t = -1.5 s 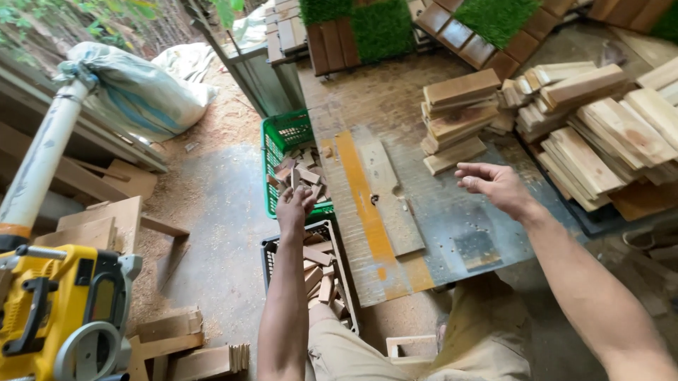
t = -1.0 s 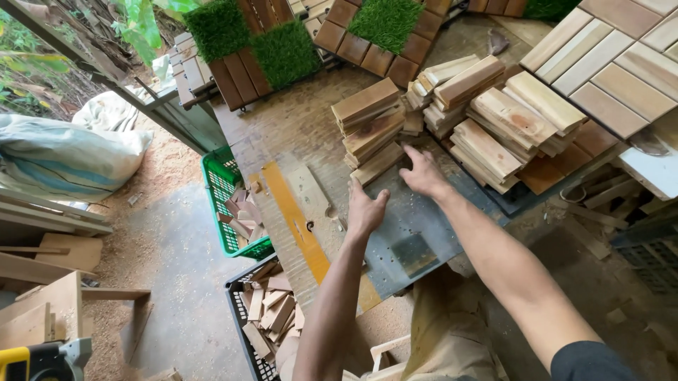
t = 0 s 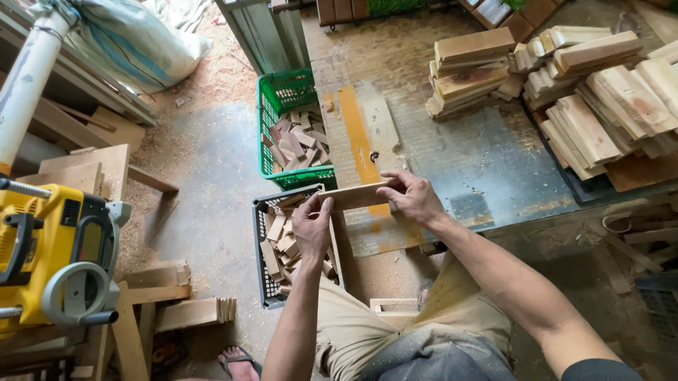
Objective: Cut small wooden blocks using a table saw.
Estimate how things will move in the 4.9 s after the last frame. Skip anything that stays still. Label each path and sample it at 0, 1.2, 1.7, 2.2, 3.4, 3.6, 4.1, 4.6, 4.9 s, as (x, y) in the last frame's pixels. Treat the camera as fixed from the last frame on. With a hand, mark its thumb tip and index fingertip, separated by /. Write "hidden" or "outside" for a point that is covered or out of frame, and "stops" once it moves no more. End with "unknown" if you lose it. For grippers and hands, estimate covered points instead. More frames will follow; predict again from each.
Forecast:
light tan wooden block: (357, 197) (346, 165) (343, 126) (349, 133) (349, 196) (351, 194) (343, 157) (338, 126) (338, 124)
left hand: (330, 200)/(317, 192) (345, 177)/(330, 165) (343, 139)/(328, 126) (343, 144)/(338, 130) (352, 208)/(320, 191) (351, 207)/(337, 194) (341, 169)/(330, 157) (334, 137)/(324, 126) (337, 134)/(326, 124)
right hand: (378, 188)/(380, 172) (352, 171)/(364, 161) (351, 131)/(357, 123) (357, 138)/(357, 130) (359, 209)/(369, 188) (358, 204)/(370, 187) (352, 166)/(356, 153) (348, 131)/(350, 124) (351, 130)/(350, 122)

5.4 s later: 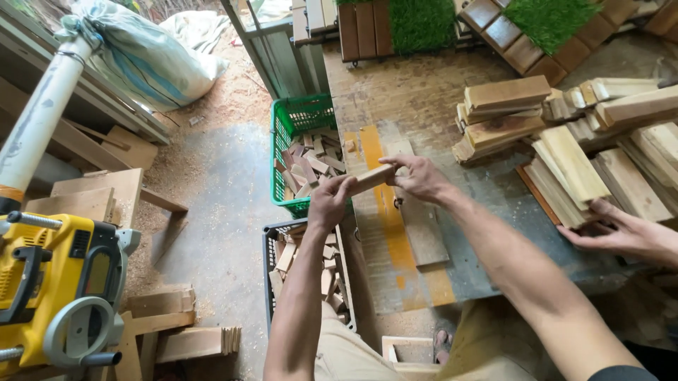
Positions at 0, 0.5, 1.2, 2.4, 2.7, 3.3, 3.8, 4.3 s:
light tan wooden block: (369, 179) (351, 210) hidden hidden hidden hidden hidden hidden
pale yellow wooden block: (573, 164) (573, 164) (573, 164) (406, 246) (382, 233) (379, 212) (368, 166) (363, 146)
left hand: (352, 178)/(352, 176) (325, 211)/(328, 205) (437, 171)/(429, 162) (362, 231)/(340, 225) (353, 231)/(338, 227) (367, 235)/(357, 224) (360, 194)/(350, 185) (360, 178)/(349, 170)
right hand: (388, 183)/(380, 163) (423, 205)/(416, 189) (550, 208)/(561, 197) (402, 238)/(403, 216) (392, 238)/(394, 222) (390, 227)/(394, 219) (382, 187)/(386, 180) (382, 172)/(385, 164)

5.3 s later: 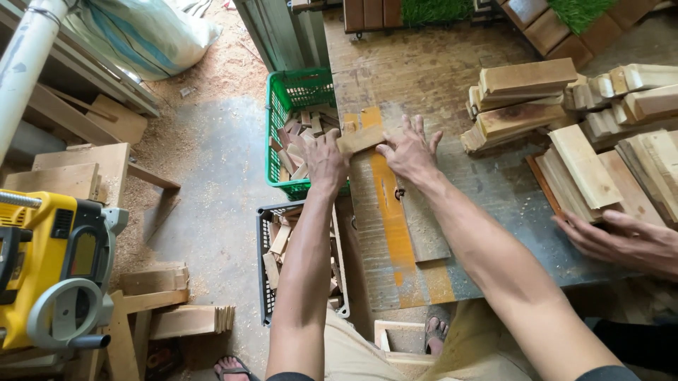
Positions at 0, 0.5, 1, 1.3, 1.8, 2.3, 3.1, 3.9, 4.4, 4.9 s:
pale yellow wooden block: (361, 141) (354, 182) (354, 221) (360, 220) (357, 195) (355, 170) (357, 154) (363, 198) (294, 125) hidden
left hand: (351, 153)/(338, 133) (372, 187)/(353, 187) (350, 228)/(319, 211) (361, 228)/(339, 213) (361, 206)/(337, 189) (358, 180)/(339, 164) (357, 163)/(337, 148) (337, 200)/(332, 180) (293, 151)/(287, 161) (405, 164)/(396, 152)
right hand: (378, 147)/(381, 136) (369, 221)/(371, 180) (378, 231)/(380, 222) (378, 227)/(381, 217) (370, 204)/(377, 192) (370, 176)/(372, 167) (373, 159)/(370, 150) (401, 202)/(394, 178) (429, 204)/(424, 189) (501, 214)/(530, 190)

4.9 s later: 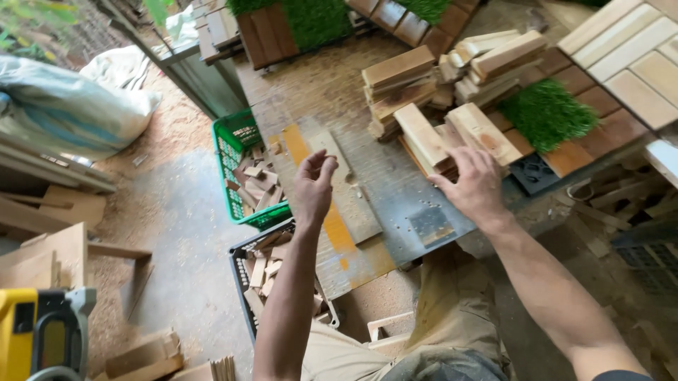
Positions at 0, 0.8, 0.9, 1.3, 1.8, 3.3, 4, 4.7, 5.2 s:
cream and pink wooden block: (422, 134) (389, 199) (371, 214) (332, 255) (324, 248) (310, 196) (313, 188) (326, 244) (329, 265)
left hand: (335, 159)/(326, 152) (364, 192)/(356, 177) (344, 209)/(333, 197) (313, 252)/(300, 246) (328, 262)/(318, 253) (310, 213)/(301, 203) (306, 197)/(300, 189) (347, 243)/(330, 238) (319, 264)/(307, 256)
right hand: (429, 178)/(444, 150) (410, 192)/(408, 183) (398, 194)/(393, 189) (353, 256)/(350, 232) (345, 249)/(349, 235) (330, 200)/(332, 193) (328, 186)/(325, 180) (350, 258)/(322, 226) (348, 272)/(338, 250)

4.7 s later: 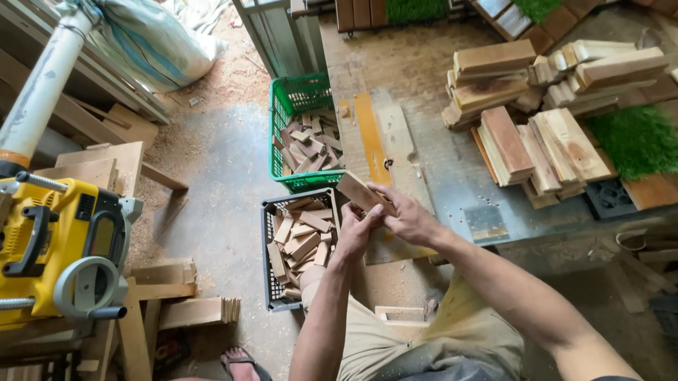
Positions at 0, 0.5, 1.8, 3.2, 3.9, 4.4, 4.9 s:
cream and pink wooden block: (366, 198) (360, 222) (366, 200) (359, 146) (361, 147) (368, 190) (363, 232)
left hand: (381, 208)/(363, 202) (347, 223)/(337, 214) (362, 212)/(356, 199) (352, 156)/(348, 144) (357, 153)/(352, 143) (354, 187)/(362, 200) (341, 239)/(348, 235)
right hand: (382, 220)/(363, 184) (373, 237)/(369, 214) (380, 208)/(379, 193) (367, 147)/(366, 141) (373, 149)/(368, 141) (392, 186)/(383, 155) (390, 221)/(386, 197)

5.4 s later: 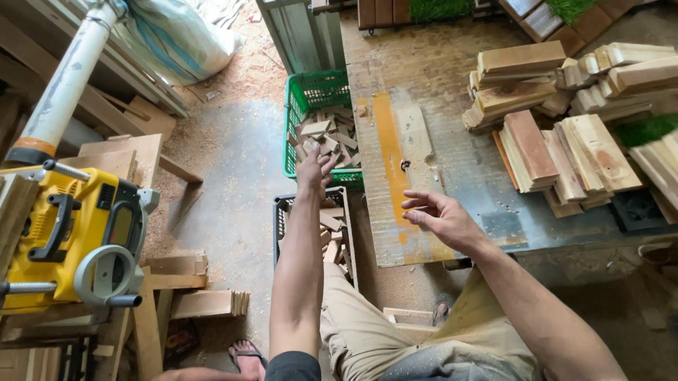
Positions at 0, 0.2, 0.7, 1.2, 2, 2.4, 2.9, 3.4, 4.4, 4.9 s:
reddish brown wooden block: (531, 144) (531, 144) (531, 144) (541, 129) (381, 201) (379, 204) (378, 167) (374, 136) (376, 116) (369, 170)
left hand: (314, 141)/(315, 152) (345, 149)/(339, 148) (478, 134)/(471, 121) (517, 131)/(504, 106) (355, 203)/(344, 198) (363, 212)/(341, 200) (370, 188)/(363, 177) (366, 159)/(360, 149) (368, 137)/(354, 129) (393, 179)/(383, 184)
right hand: (409, 215)/(405, 192) (432, 208)/(431, 190) (508, 152)/(528, 132) (523, 172)/(546, 154) (399, 217)/(401, 189) (395, 216)/(404, 201) (392, 180)/(399, 169) (389, 150)/(395, 140) (391, 124)/(390, 113) (381, 206)/(383, 172)

